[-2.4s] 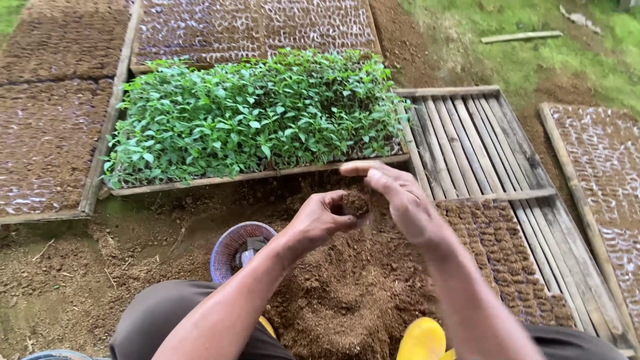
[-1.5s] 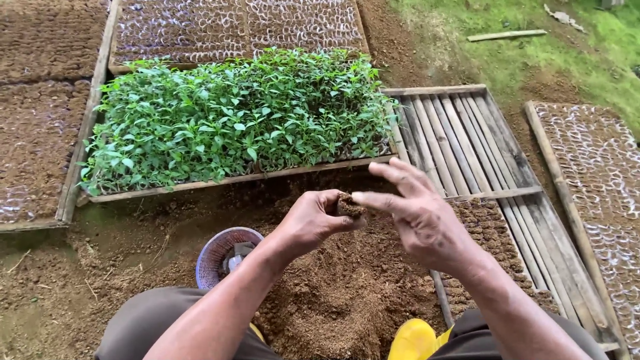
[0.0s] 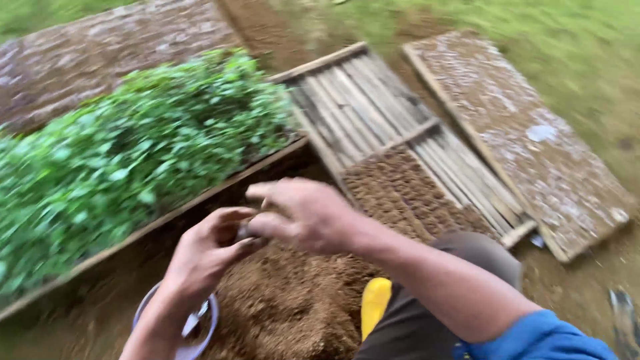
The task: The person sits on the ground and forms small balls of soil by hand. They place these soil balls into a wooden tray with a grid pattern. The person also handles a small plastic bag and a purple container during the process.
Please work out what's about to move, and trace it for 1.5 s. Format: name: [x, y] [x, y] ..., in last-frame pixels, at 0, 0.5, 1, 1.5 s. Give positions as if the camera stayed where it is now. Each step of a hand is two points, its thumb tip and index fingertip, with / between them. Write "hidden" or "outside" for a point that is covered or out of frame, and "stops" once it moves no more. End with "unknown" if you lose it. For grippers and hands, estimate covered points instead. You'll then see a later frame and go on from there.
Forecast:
small soil-filled bag: [246, 228] [242, 223] [258, 218] [249, 227]
left hand: [261, 243]/[257, 214] [251, 244]/[235, 205] [277, 233]/[271, 204] [264, 241]/[267, 220]
right hand: [255, 226]/[247, 194] [266, 222]/[264, 218] [288, 210]/[251, 181] [302, 216]/[229, 214]

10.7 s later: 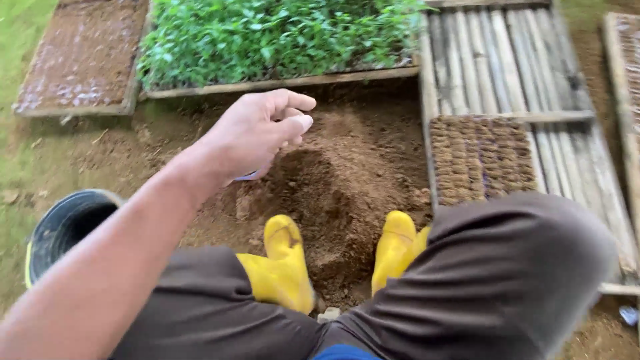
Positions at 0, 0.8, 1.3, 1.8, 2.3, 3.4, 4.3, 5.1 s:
purple plastic basket: [245, 175] [242, 154] [294, 155] [310, 133] stops
small clear plastic bag: hidden hidden hidden hidden hidden outside [322, 68] [325, 92]
left hand: [306, 121]/[316, 109] [260, 178]/[258, 183] [319, 181]/[315, 182] [324, 148]/[316, 168] [322, 143]/[319, 148] [334, 71]/[342, 80] [316, 71]/[323, 75] [323, 88]/[326, 86]

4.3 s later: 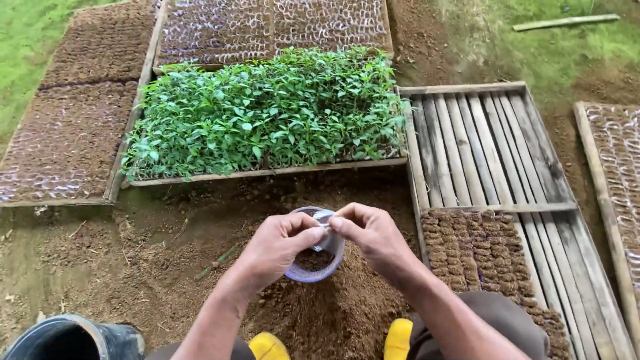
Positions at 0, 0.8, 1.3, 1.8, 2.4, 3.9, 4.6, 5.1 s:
small clear plastic bag: [326, 227] [329, 241] [321, 244] [323, 247] [320, 254] [321, 241] [327, 247] [324, 243]
left hand: [322, 235]/[327, 234] [328, 242]/[329, 233] [322, 239]/[326, 240] [320, 236]/[324, 246] [314, 234]/[332, 247] [315, 229]/[326, 235] [326, 239]/[332, 237] [326, 237]/[320, 240]
right hand: [331, 221]/[327, 227] [332, 242]/[329, 246] [325, 238]/[325, 241] [323, 242]/[326, 250] [329, 232]/[329, 254] [330, 237]/[328, 248] [333, 235]/[332, 245] [326, 241]/[323, 242]

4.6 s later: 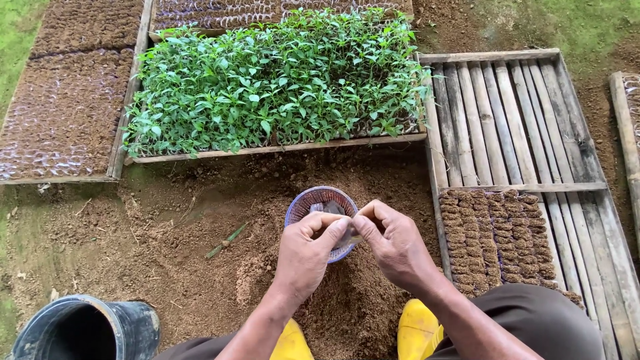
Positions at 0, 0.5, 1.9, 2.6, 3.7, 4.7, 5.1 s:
small clear plastic bag: [348, 233] [344, 229] [351, 230] [349, 226] [354, 218] [359, 225] [362, 228]
left hand: [347, 224]/[353, 222] [347, 222]/[340, 225] [350, 239]/[356, 225] [342, 229]/[349, 232] [349, 235]/[349, 224] [356, 231]/[359, 221] [362, 235]/[366, 221]
right hand: [354, 220]/[353, 231] [347, 227]/[343, 228] [358, 223]/[358, 225] [355, 229]/[358, 229] [365, 211]/[365, 220] stops

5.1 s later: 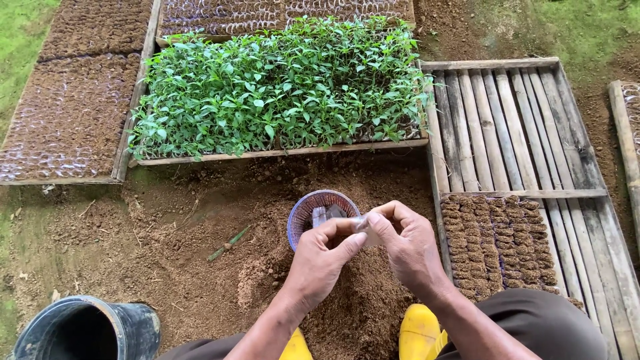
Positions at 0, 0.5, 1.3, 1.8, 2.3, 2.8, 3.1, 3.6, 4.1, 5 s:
small clear plastic bag: [365, 230] [370, 237] [354, 212] [350, 222] [358, 219] [361, 217] [362, 219] [341, 223] [329, 223] [291, 208]
left hand: [364, 237]/[369, 223] [354, 241]/[369, 229] [356, 230]/[357, 224] [341, 223]/[347, 219] [342, 226]/[354, 209] [340, 228]/[361, 218] [343, 229]/[358, 213] [346, 241]/[343, 218] [338, 241]/[334, 215] [296, 241]/[287, 201]
right hand: [372, 216]/[366, 225] [368, 217]/[363, 223] [363, 225]/[359, 231] [356, 232]/[355, 234] [365, 230]/[364, 236] [369, 229]/[363, 236] [374, 231]/[370, 240] [360, 263]/[371, 251] [359, 268]/[359, 267] [340, 278]/[339, 278]

